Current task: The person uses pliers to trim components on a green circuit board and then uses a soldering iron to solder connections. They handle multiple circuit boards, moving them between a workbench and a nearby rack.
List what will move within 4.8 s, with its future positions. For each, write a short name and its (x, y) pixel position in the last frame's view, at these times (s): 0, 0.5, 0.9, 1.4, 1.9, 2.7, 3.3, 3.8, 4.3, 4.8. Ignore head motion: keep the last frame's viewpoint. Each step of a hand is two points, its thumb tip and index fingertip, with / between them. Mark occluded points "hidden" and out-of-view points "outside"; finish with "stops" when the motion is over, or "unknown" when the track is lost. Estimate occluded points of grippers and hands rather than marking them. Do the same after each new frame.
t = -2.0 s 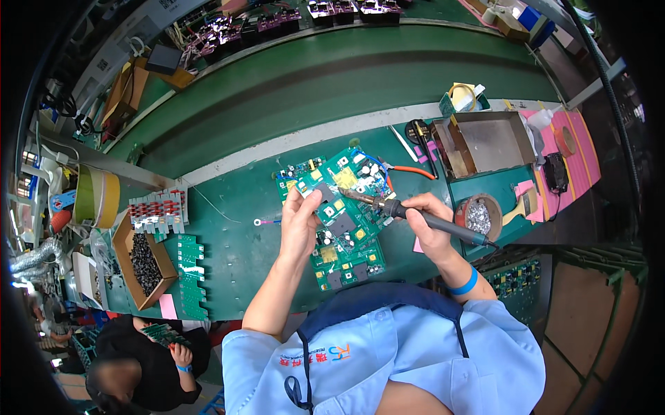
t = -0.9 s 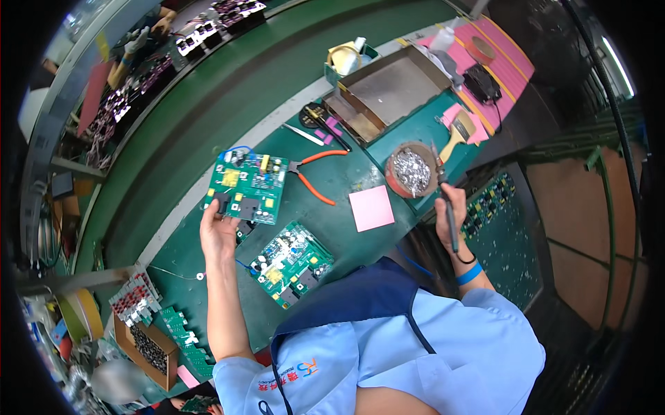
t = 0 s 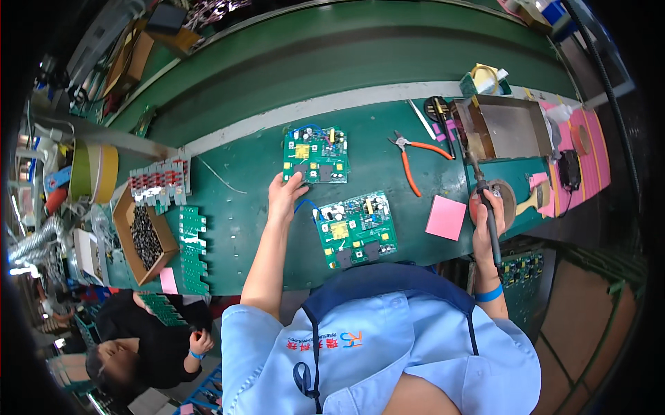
soldering iron: (484, 195) (411, 143) (368, 148) (351, 152) (352, 151) (383, 159) (495, 212) (498, 262) (510, 241) (521, 155)
thin solder wire: (220, 178) (216, 174) (215, 181) (230, 158) (230, 155) (230, 159) (238, 157) stops
left hand: (299, 172)/(296, 169) (233, 194)/(234, 185) (261, 178)/(259, 175) (293, 164)/(296, 161) (295, 164)/(298, 160) (262, 170)/(257, 161) (267, 179)/(263, 176) (255, 184)/(253, 182) (254, 187)/(253, 184) (267, 178)/(264, 175)
right hand: (482, 205)/(485, 191) (414, 134)/(406, 137) (363, 142)/(361, 145) (345, 150)/(344, 152) (346, 150)/(344, 152) (400, 150)/(393, 150) (512, 193)/(508, 180) (484, 248)/(495, 239) (507, 228)/(514, 222) (541, 154)/(525, 149)

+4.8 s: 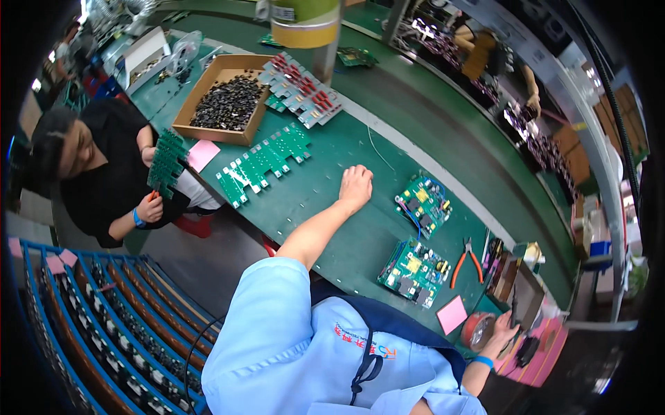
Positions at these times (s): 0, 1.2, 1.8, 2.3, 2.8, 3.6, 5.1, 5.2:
left hand: (369, 181)/(370, 178) (359, 180)/(361, 177) (358, 179)/(360, 176) (359, 165)/(353, 153) (355, 171)/(352, 155) (355, 169)/(352, 155) (348, 165)/(346, 152) (346, 166)/(345, 152)
right hand: (520, 325)/(513, 315) (465, 347)/(468, 346) (463, 311)/(475, 309) (462, 267)/(465, 257) (448, 248)/(452, 235) (417, 234)/(423, 213) (419, 309)/(424, 290) (429, 302)/(440, 282)

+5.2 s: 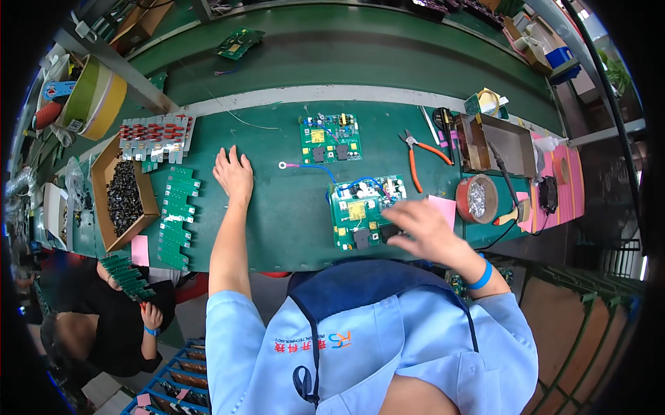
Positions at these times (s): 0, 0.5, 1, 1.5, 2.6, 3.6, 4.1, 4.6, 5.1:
green circuit board with blue wire: (330, 138) (331, 138) (361, 127) (378, 208) (382, 182) (400, 206) (389, 224) (493, 305) (482, 341)
green circuit board with blue wire: hidden hidden (354, 135) hidden (374, 189) (374, 208) (387, 196) (506, 289) (476, 319)
green circuit board with blue wire: (369, 212) (369, 212) (369, 212) hidden (368, 197) (360, 210) (388, 184) (510, 280) (479, 312)
green circuit board with blue wire: hidden hidden hidden hidden (365, 205) (349, 212) (386, 174) (516, 274) (482, 308)
green circuit board with blue wire: hidden hidden hidden hidden hidden (338, 212) (433, 241) (518, 268) (484, 303)
left hand: (242, 157)/(232, 147) (246, 156)/(235, 146) (244, 157)/(233, 147) (272, 176)/(264, 166) (352, 203)/(340, 202) (347, 215)/(351, 206) (351, 191)/(357, 183) (490, 255)/(488, 253) (466, 313)/(465, 314)
right hand: (395, 234)/(389, 211) (346, 162)/(337, 145) (390, 158)/(383, 143) (395, 245)/(387, 230) (401, 222)/(402, 198) (408, 234)/(406, 209) (410, 257)/(411, 243) (491, 344)/(503, 339) (469, 356)/(487, 349)

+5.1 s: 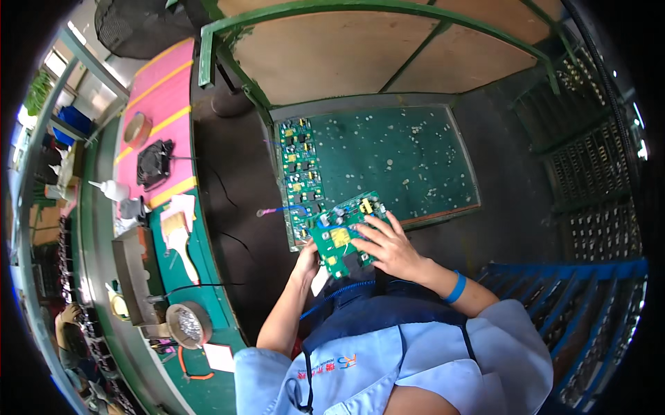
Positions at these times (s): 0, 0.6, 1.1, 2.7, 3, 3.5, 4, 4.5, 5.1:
green circuit board with blue wire: (348, 237) (379, 198) (372, 173) (325, 127) stops
green circuit board with blue wire: (315, 268) (368, 204) (361, 180) (362, 175) (361, 175) (332, 164) (368, 123) (361, 123) (360, 124)
green circuit board with blue wire: (304, 265) (362, 206) (355, 183) (353, 169) (353, 169) (356, 169) (359, 169) (367, 170) (398, 119)
green circuit board with blue wire: (297, 263) (354, 206) (348, 183) (348, 168) stops
green circuit board with blue wire: (289, 261) (347, 205) (342, 181) (339, 173) stops
left hand: (323, 241)/(328, 232) (355, 207)/(356, 201) (349, 184)/(346, 183) (367, 194)/(363, 184) (366, 194)/(363, 184) (342, 189)/(330, 176) (365, 135)/(367, 131) (357, 134)/(358, 129) (356, 134)/(355, 128)
right hand: (372, 259)/(356, 242) (393, 216)/(384, 200) (385, 190)/(380, 176) (338, 140)/(333, 133) (337, 141)/(331, 133) (377, 170)/(372, 160) (373, 192)/(360, 188) (383, 194)/(372, 189) (408, 135)/(403, 124)

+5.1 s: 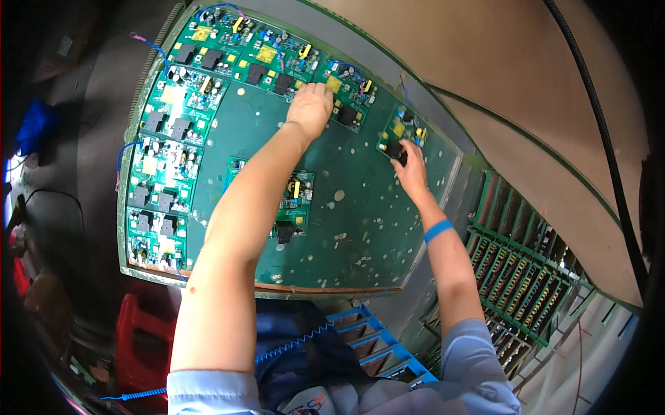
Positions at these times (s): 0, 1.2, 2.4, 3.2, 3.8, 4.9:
green circuit board with blue wire: (404, 136) (389, 124) stops
green circuit board with blue wire: (287, 202) (288, 210) (423, 147) stops
green circuit board with blue wire: (237, 178) (237, 178) (265, 196) (197, 153) (238, 173) (259, 128)
green circuit board with blue wire: hidden hidden hidden (265, 223) (265, 223) (294, 222)
left hand: (322, 107)/(328, 96) (231, 241)/(217, 217) (242, 229)/(251, 206) (184, 209)/(181, 171) (220, 225)/(221, 188) (233, 165)/(242, 133)
right hand: (394, 162)/(402, 143) (303, 243)/(302, 227) (421, 171)/(424, 159) (277, 233)/(271, 216) (260, 160)/(257, 152) (309, 248)/(305, 236)

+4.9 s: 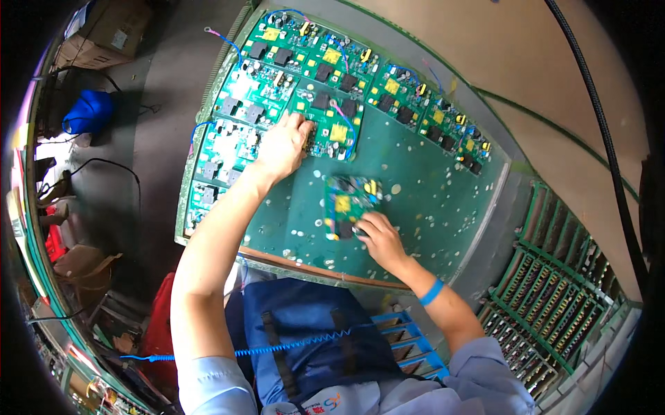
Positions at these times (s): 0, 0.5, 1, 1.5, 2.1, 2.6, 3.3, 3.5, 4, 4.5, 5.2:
green circuit board with blue wire: (353, 206) (392, 157) (381, 142) (383, 143) (383, 143) hidden hidden hidden hidden hidden hidden
left hand: (299, 152)/(309, 123) (294, 138)/(309, 114) (276, 135)/(275, 104) (268, 119)/(265, 103) (266, 187)/(257, 171) unknown
right hand: (363, 237)/(361, 224) (392, 190)/(393, 176) (376, 171)/(379, 156) (357, 226)/(360, 208) (303, 301)/(293, 290) (158, 360)/(155, 357) (114, 341)/(102, 334) (115, 338)/(104, 333) (106, 331)/(97, 329) (105, 327)/(97, 326) (109, 325)/(101, 324)

